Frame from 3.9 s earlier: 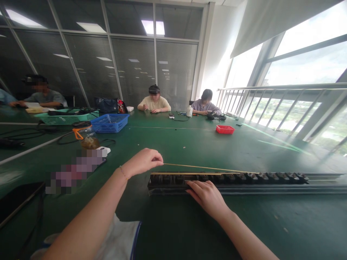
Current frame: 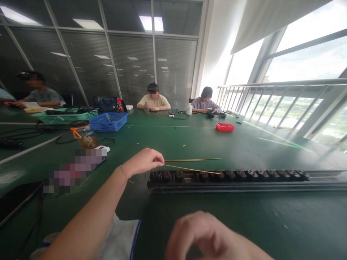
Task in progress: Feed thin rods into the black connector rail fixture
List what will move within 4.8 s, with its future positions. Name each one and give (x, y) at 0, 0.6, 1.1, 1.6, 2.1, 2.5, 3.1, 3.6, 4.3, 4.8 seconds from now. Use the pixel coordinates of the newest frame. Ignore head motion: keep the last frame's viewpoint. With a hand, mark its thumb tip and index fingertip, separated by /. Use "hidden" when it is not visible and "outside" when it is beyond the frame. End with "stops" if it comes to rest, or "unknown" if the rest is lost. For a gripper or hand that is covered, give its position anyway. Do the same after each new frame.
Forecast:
black connector rail fixture: (230, 180) (230, 180) (230, 180) (230, 180) (265, 180) (291, 179) stops
thin brass rod: (188, 159) (188, 159) (188, 159) (188, 159) (188, 159) (188, 159) (188, 159) (185, 161) (198, 141) (274, 170)
thin brass rod: (182, 160) (182, 160) (182, 160) (182, 160) (182, 160) (182, 160) (182, 160) (177, 161) (192, 143) (268, 172)
thin brass rod: (192, 169) (189, 159) (180, 161) (177, 161) (177, 161) (176, 161) (172, 162) (172, 162) (189, 145) (265, 173)
left hand: (162, 166)/(163, 168) (157, 157)/(157, 159) (153, 163)/(154, 165) (153, 162)/(154, 163) (153, 162)/(154, 164) (153, 162)/(154, 164) (144, 159)/(145, 157) (142, 157)/(144, 157) (143, 156)/(145, 157) (144, 156)/(146, 157)
right hand: (183, 242)/(173, 241) (193, 188)/(188, 181) (193, 189)/(188, 181) (189, 186)/(188, 183) (226, 186)/(223, 183) (267, 183)/(265, 182) (263, 163)/(261, 166) (170, 166)/(169, 160) (203, 147)/(191, 140) (286, 179)/(268, 167)

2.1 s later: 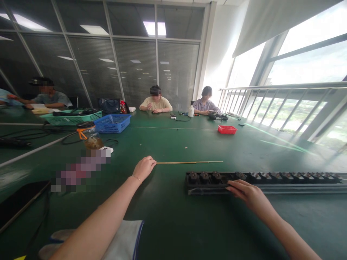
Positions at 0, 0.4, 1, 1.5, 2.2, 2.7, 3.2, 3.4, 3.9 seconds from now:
black connector rail fixture: (268, 183) (294, 182) stops
thin brass rod: (190, 162) (190, 162) (190, 162) (187, 163) (201, 143) (277, 173) stops
thin brass rod: (183, 162) (183, 162) (183, 162) (179, 163) (195, 145) (271, 175) stops
thin brass rod: (179, 162) (179, 163) (174, 163) (174, 163) (192, 147) (268, 176) stops
left hand: (156, 163)/(157, 165) (156, 163)/(157, 165) (148, 160)/(149, 158) (145, 158)/(147, 158) (146, 157)/(148, 158) stops
right hand: (229, 188)/(226, 185) (270, 186)/(268, 185) (266, 166)/(264, 168) (172, 167)/(172, 162) (205, 149)/(194, 142) (290, 183)/(271, 170) (284, 185)/(265, 172) (282, 184)/(265, 171) (280, 185)/(270, 168)

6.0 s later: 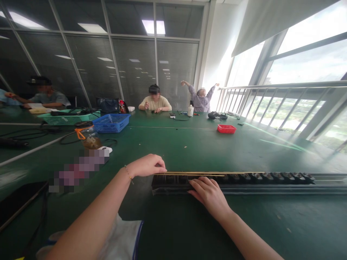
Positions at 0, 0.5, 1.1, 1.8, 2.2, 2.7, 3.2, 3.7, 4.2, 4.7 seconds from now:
thin brass rod: (202, 173) (212, 169) (186, 159) stops
thin brass rod: (190, 173) (190, 173) (190, 173) (190, 173) (195, 173) (183, 155) (183, 160) stops
thin brass rod: (189, 175) (189, 175) (189, 175) (189, 175) (189, 175) (189, 175) (189, 175) (193, 175) (187, 170) (189, 165)
left hand: (166, 171)/(165, 174) (168, 165)/(165, 168) (153, 161)/(153, 163) (164, 161)/(164, 163) (167, 172)/(165, 175) (157, 158)/(157, 161) (155, 157)/(155, 159) (164, 175)/(164, 175) (160, 162)/(160, 165) (159, 153)/(158, 157)

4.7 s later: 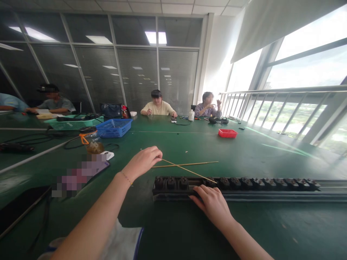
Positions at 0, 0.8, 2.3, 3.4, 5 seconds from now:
black connector rail fixture: (236, 189) (236, 189) (236, 189) (236, 189) (286, 191)
thin brass rod: (189, 170) (179, 163) (178, 166) stops
left hand: (161, 158)/(159, 162) (150, 157)/(148, 160) (152, 169)/(153, 169) (151, 169)/(151, 173) (157, 168)/(158, 169)
right hand: (192, 195)/(194, 191) (192, 195)/(194, 192) (192, 195)/(194, 192) (193, 195)/(194, 192) (269, 184)/(272, 193)

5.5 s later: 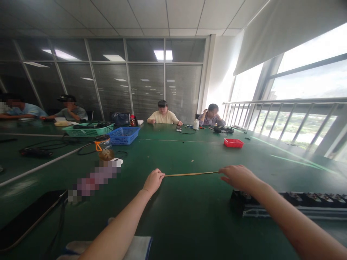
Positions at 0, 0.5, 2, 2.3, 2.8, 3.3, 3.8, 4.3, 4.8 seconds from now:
black connector rail fixture: (297, 205) (297, 205) (297, 205) (297, 205) (297, 205) (297, 205) (297, 205) (307, 205) (289, 202)
thin brass rod: (194, 173) (194, 174) (290, 196) (289, 195) (290, 193) stops
thin brass rod: (189, 174) (189, 174) (283, 196) stops
thin brass rod: (187, 175) (186, 175) (281, 196) (280, 196) (281, 194) (283, 195) (280, 194) (205, 187) (205, 187)
right hand: (223, 178)/(219, 175) (171, 184)/(171, 177) (293, 205)/(271, 189) (293, 206)/(272, 191) (291, 205)/(271, 190) (287, 204)/(271, 189) (287, 205)/(271, 189) (279, 214)/(278, 206) (239, 204)/(244, 205)

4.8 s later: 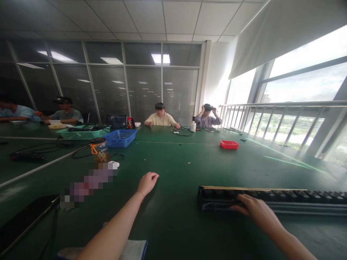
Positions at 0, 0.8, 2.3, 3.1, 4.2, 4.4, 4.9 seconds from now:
black connector rail fixture: (277, 201) (242, 200) stops
thin brass rod: (252, 188) (202, 188) (193, 175) stops
thin brass rod: (244, 188) (244, 188) (207, 187) (190, 180) (190, 176) stops
thin brass rod: (241, 188) (241, 188) (241, 188) (241, 188) (197, 174) (184, 172) (183, 176)
left hand: (158, 175)/(159, 177) (175, 181)/(173, 185) (174, 183)/(173, 185) (163, 178)/(163, 181) (171, 174)/(172, 177) (163, 174)/(164, 176) (160, 177)/(161, 176)
right hand: (232, 204)/(237, 205) (195, 205)/(197, 200) stops

